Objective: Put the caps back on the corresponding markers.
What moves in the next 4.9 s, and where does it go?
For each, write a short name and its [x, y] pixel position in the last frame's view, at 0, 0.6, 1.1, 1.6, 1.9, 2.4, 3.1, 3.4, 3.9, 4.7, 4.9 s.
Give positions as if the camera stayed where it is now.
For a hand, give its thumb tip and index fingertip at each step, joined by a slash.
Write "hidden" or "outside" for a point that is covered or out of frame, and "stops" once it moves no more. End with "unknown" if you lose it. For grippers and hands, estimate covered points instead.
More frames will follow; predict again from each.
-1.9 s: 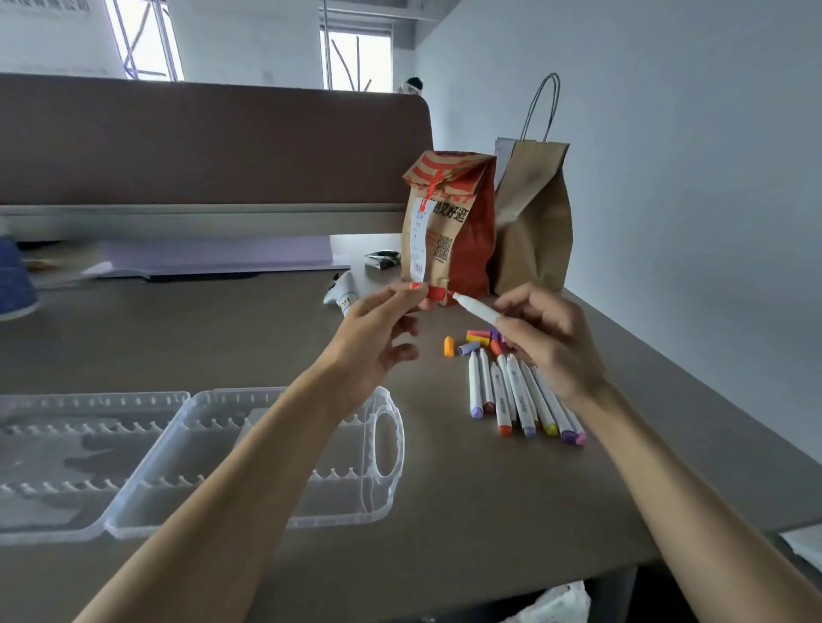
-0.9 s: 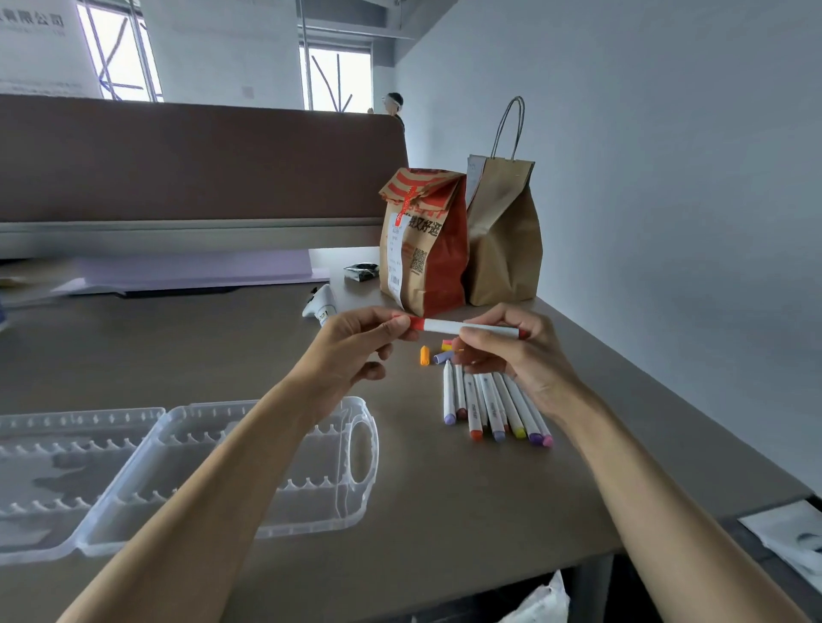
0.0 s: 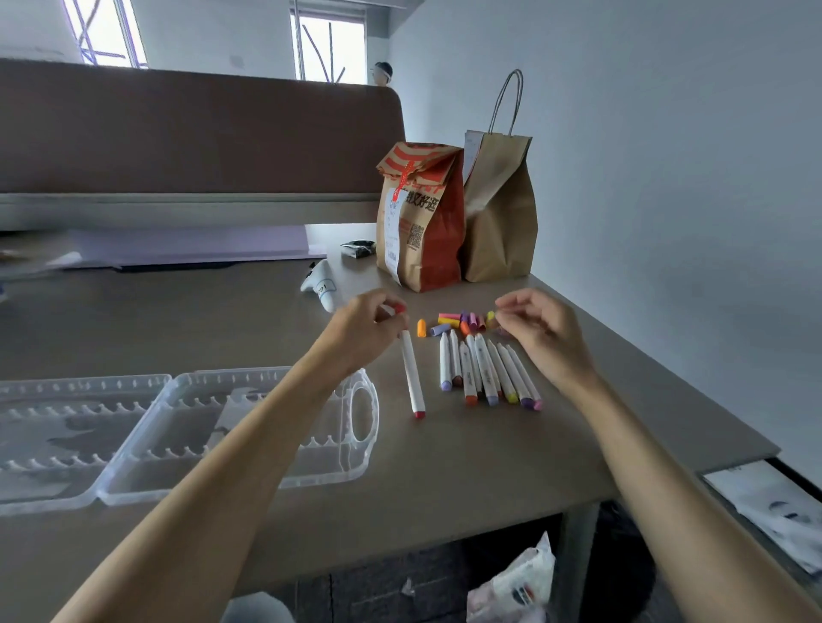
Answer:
white marker with red end: [412, 372] [434, 386] [432, 388] [424, 387] [409, 379] stops
red marker cap: [399, 312] [432, 348] [421, 349] [411, 350] stops
white marker with orange-red end: [467, 372] [467, 372] [467, 372] [467, 372] [466, 375] [485, 328] [541, 289] [524, 290] [499, 288] [492, 308] [492, 300]
orange-red marker cap: [465, 329] [465, 329] [465, 329] [465, 329] [465, 329] [465, 329] [466, 326] [469, 296] [427, 283] [448, 302] [438, 293]
left hand: [404, 312]/[408, 310] [438, 344]/[428, 339] [438, 355]/[441, 345] [426, 355]/[418, 347] [420, 353]/[415, 347] [411, 348]/[412, 343] [465, 322]/[468, 317] [472, 304]/[475, 296] [429, 286]/[433, 286] [435, 297]/[443, 303] [428, 290]/[437, 298]
right hand: [498, 315]/[495, 309] [502, 326]/[504, 322] [484, 343]/[479, 343] [461, 356]/[469, 360] [455, 359]/[469, 362] [471, 312]/[481, 334] [533, 275]/[530, 285] [513, 285]/[507, 289] [499, 298]/[497, 289] [477, 309]/[496, 310] [490, 310]/[497, 308]

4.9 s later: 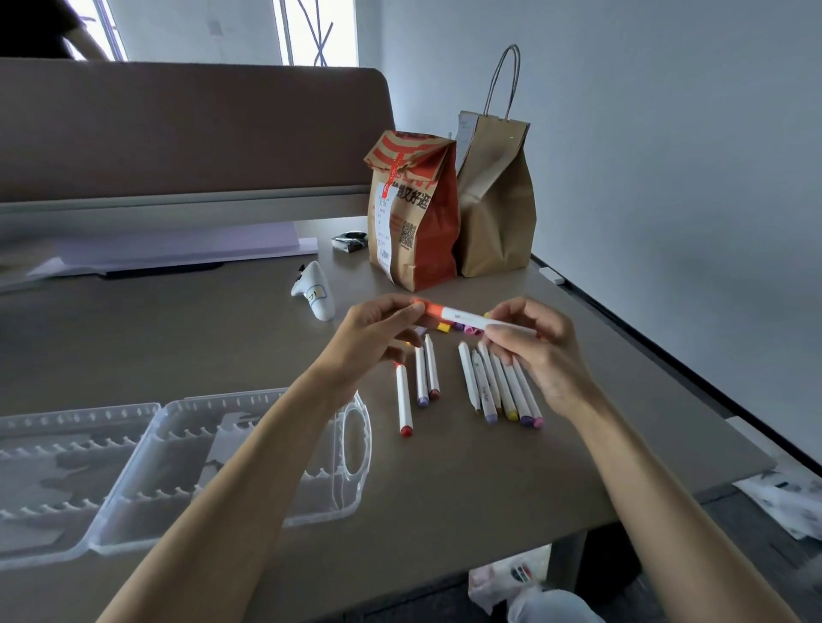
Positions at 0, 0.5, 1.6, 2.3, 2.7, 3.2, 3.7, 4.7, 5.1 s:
white marker with orange-red end: [485, 322] [468, 327] [406, 390] stops
orange-red marker cap: [430, 308] [418, 307] hidden [411, 352] stops
white marker with coral-pink end: [550, 376] [550, 376] [550, 376] [550, 376] [545, 378] [540, 363] [550, 309] [501, 316] [497, 334]
coral-pink marker cap: [444, 320] [444, 320] [444, 320] [444, 320] [444, 320] [444, 320] [444, 320] [415, 307] [409, 310]
left hand: [420, 309]/[430, 314] [409, 303]/[425, 311] [412, 342]/[398, 330] [406, 361]/[401, 352] [400, 360]/[399, 352] [390, 350]/[389, 351] [444, 301]/[449, 306] [412, 309]/[422, 308] [405, 314]/[417, 309]
right hand: [484, 331]/[491, 329] [475, 335]/[467, 325] [487, 330]/[479, 326] [546, 346]/[541, 349] [525, 368]/[540, 360] [526, 353]/[545, 374] [543, 302]/[543, 306] [510, 317]/[512, 324] [497, 339]/[494, 332]

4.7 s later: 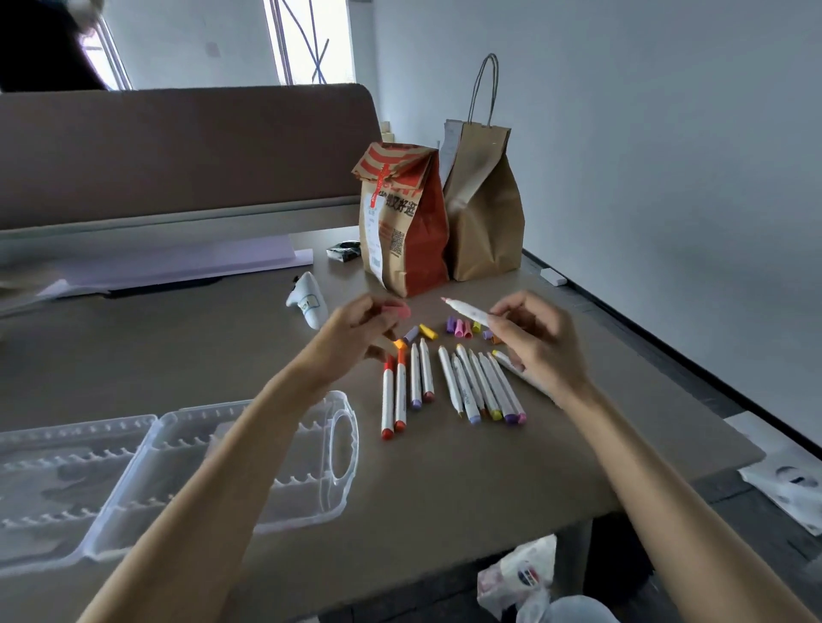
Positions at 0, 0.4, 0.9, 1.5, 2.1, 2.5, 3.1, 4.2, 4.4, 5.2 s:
white marker with coral-pink end: [480, 317] [476, 336] [464, 348] [411, 336] [382, 387] [387, 387] [391, 405] stops
coral-pink marker cap: [398, 312] [391, 315] [406, 334] [369, 308] [368, 323] [375, 329] hidden hidden hidden hidden
left hand: [396, 314]/[406, 313] [387, 319]/[400, 315] [403, 336]/[417, 333] [364, 303]/[376, 299] [366, 321]/[376, 321] [371, 328]/[384, 327] [388, 343]/[378, 322] [396, 361]/[386, 359] [400, 369]/[385, 365] [403, 370]/[398, 358]
right hand: [490, 318]/[492, 325] [478, 340]/[473, 333] [458, 348]/[454, 342] [473, 322]/[473, 309] [483, 325]/[486, 308] [486, 324]/[489, 307] [481, 340]/[477, 331] [497, 365]/[501, 372] [494, 366]/[506, 377] [434, 360]/[437, 365]

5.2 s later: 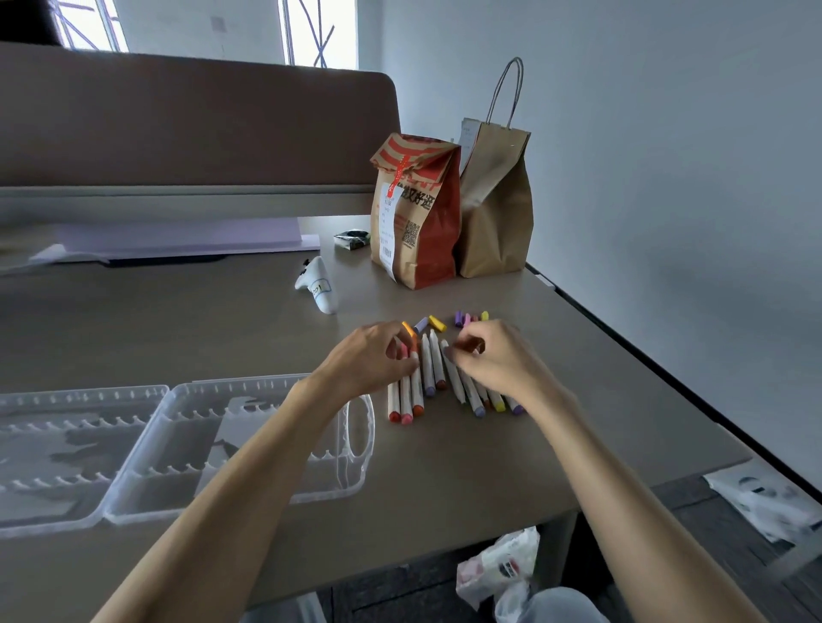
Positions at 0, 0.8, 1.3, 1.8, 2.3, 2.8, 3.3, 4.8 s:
white marker with dusty-rose end: [477, 378] [466, 311] [532, 312] [546, 309] [549, 308] [550, 308] [535, 310] [490, 316]
dusty-rose marker cap: [475, 322] [475, 322] [475, 322] [475, 322] [476, 320] [484, 320] [478, 300] [432, 310]
left hand: [417, 358]/[412, 345] [409, 349]/[398, 334] [424, 326]/[429, 323] [470, 324]/[478, 316] [477, 323]/[479, 319] [493, 336]/[490, 323] [478, 309]/[480, 306] [418, 307]/[430, 310]
right hand: [448, 350]/[450, 355] [463, 303]/[465, 327] [531, 308]/[530, 310] [544, 308]/[540, 309] [546, 306]/[546, 308] [548, 304]/[544, 308] [534, 307]/[527, 312] [484, 317]/[479, 315]

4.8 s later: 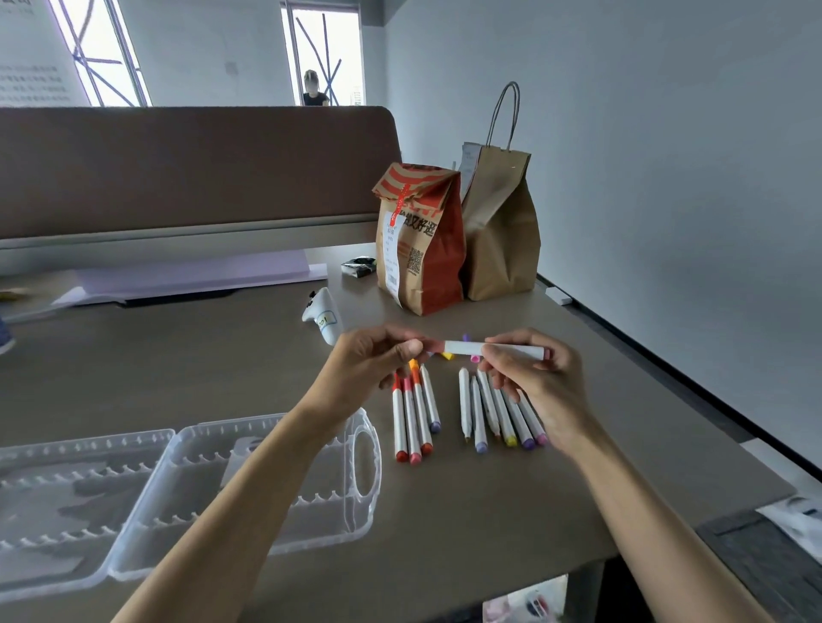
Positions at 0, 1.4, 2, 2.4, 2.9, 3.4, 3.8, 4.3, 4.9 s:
white marker with dusty-rose end: [495, 351] [425, 370] [396, 416] [398, 426] stops
dusty-rose marker cap: [434, 346] [386, 335] [386, 362] [391, 371] [398, 383] [398, 383] hidden hidden hidden
white marker with bright pink end: [530, 414] [530, 414] [530, 414] [530, 414] [530, 414] [529, 407] [545, 396] [570, 374] [556, 344]
bright pink marker cap: [475, 357] [475, 357] [475, 357] [475, 357] [475, 357] [475, 357] [475, 357] [475, 357] [461, 340]
left hand: [419, 343]/[432, 345] [384, 331]/[393, 324] [386, 359]/[389, 351] [406, 377]/[389, 354] [398, 381]/[391, 370] [402, 387]/[388, 382] [400, 363]/[400, 366] [485, 356]/[488, 351] [464, 347]/[461, 343]
right hand: [488, 352]/[484, 348] [460, 369]/[462, 386] [486, 353]/[484, 372] [505, 344]/[500, 357] [530, 377]/[529, 378] [516, 393]/[527, 394] [535, 380]/[542, 403] [559, 356]/[549, 363] [559, 349]/[558, 356]

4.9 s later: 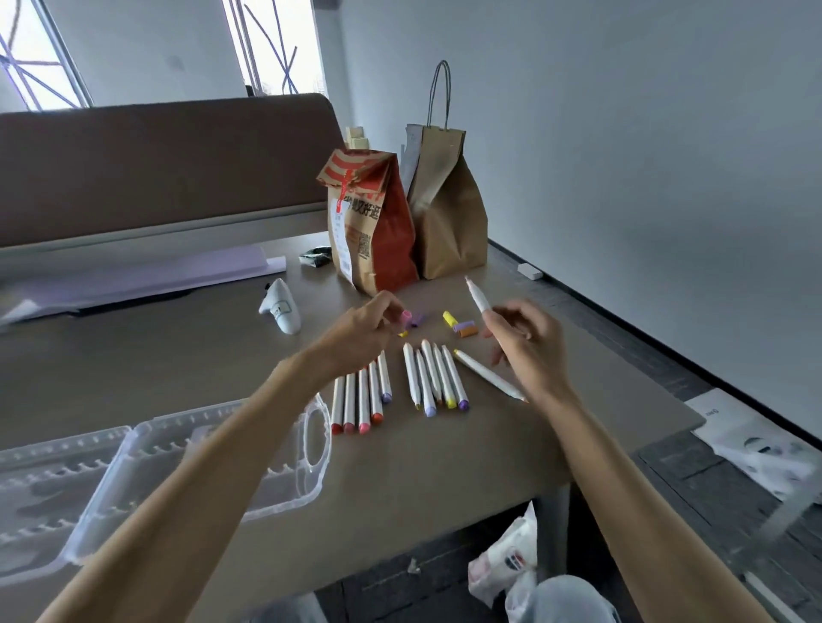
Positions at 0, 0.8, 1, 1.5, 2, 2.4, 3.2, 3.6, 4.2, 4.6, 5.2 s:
white marker with bright pink end: [484, 310] [417, 344] [413, 347] [430, 345] [433, 345] [422, 349] [346, 377] [356, 381] [366, 396] [360, 401] [360, 401]
bright pink marker cap: [405, 316] [362, 330] [363, 338] [363, 337] [374, 344] [367, 337] [322, 323] [331, 328] [351, 348] [355, 363] [355, 363]
left hand: [407, 322]/[404, 318] [361, 333]/[368, 330] [365, 340]/[375, 335] [364, 339]/[373, 332] [367, 344]/[381, 343] [363, 338]/[374, 336] [318, 324]/[333, 313] [325, 323]/[337, 318] [361, 346]/[346, 325] [367, 368]/[356, 338] [370, 370]/[371, 348]
right hand: [489, 313]/[489, 321] [422, 347]/[423, 347] [418, 349]/[415, 347] [422, 345]/[424, 343] [420, 345]/[421, 348] [410, 347]/[409, 350] [428, 338]/[426, 329] [427, 339]/[426, 329] [429, 336]/[430, 325] [474, 329]/[466, 319] [475, 370]/[476, 354]

